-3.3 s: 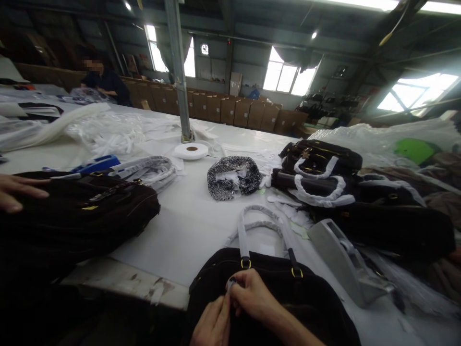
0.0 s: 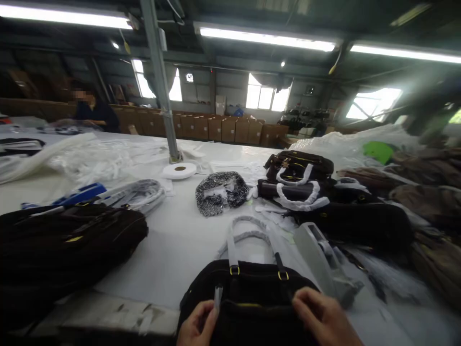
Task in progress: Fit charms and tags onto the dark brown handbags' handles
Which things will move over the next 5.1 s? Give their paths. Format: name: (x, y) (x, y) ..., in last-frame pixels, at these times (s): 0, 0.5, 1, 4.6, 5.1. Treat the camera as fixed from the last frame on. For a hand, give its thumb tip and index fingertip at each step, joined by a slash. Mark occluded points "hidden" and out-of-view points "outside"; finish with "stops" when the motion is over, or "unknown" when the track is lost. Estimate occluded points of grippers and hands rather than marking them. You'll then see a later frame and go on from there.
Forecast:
right hand: (296, 303)/(299, 315) (216, 310)/(217, 318) (220, 303)/(219, 302) (218, 297)/(220, 305) (218, 296)/(220, 303)

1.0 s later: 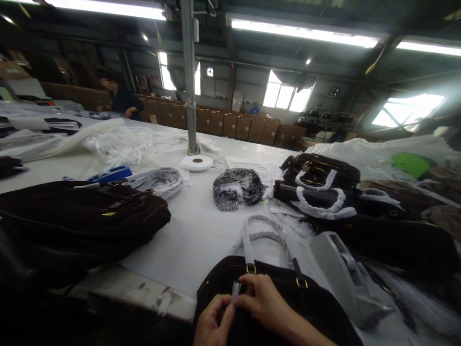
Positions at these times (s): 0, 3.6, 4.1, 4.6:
small white wrapping paper piece: (236, 289) (239, 294) (238, 297) (228, 302)
right hand: (238, 300)/(237, 299) (235, 293)/(236, 301) (236, 293)/(236, 299) (250, 286)/(244, 299)

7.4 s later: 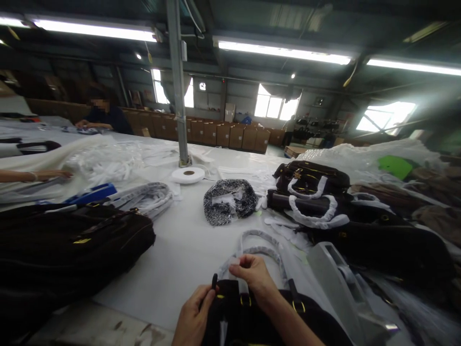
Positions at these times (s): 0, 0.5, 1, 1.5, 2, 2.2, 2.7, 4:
small white wrapping paper piece: (233, 264) (219, 266) (213, 276) (212, 284) (211, 282) (210, 283) (213, 284) (215, 281)
left hand: (216, 288)/(223, 289) (216, 288)/(223, 291) (213, 288)/(217, 302) (211, 296)/(208, 277) (210, 291)/(213, 290) (208, 290)/(206, 284) (211, 292)/(215, 290) (215, 293)/(215, 295)
right hand: (230, 267)/(234, 268) (217, 262)/(221, 263) (214, 275)/(210, 277) (215, 284)/(206, 274) (213, 286)/(209, 274) (212, 288)/(209, 290) (213, 290)/(209, 283) (221, 287)/(213, 289)

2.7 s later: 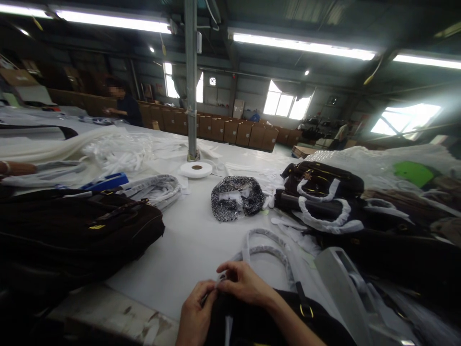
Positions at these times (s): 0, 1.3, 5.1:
dark brown handbag with white-wrapped handles: (276, 323) (276, 324) (288, 339)
right hand: (221, 286)/(216, 278) (228, 283)/(220, 285) (343, 325)/(338, 333)

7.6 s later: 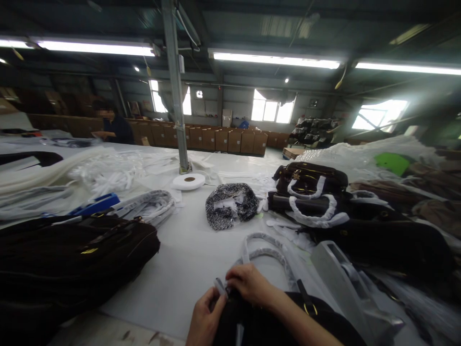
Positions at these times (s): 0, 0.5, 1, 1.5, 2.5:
dark brown handbag with white-wrapped handles: (279, 324) (281, 325) (282, 324) (282, 325) (290, 340)
right hand: (234, 280)/(229, 280) (230, 292)/(222, 281) (229, 292)/(226, 297) (230, 285)/(229, 291) (232, 284)/(226, 292)

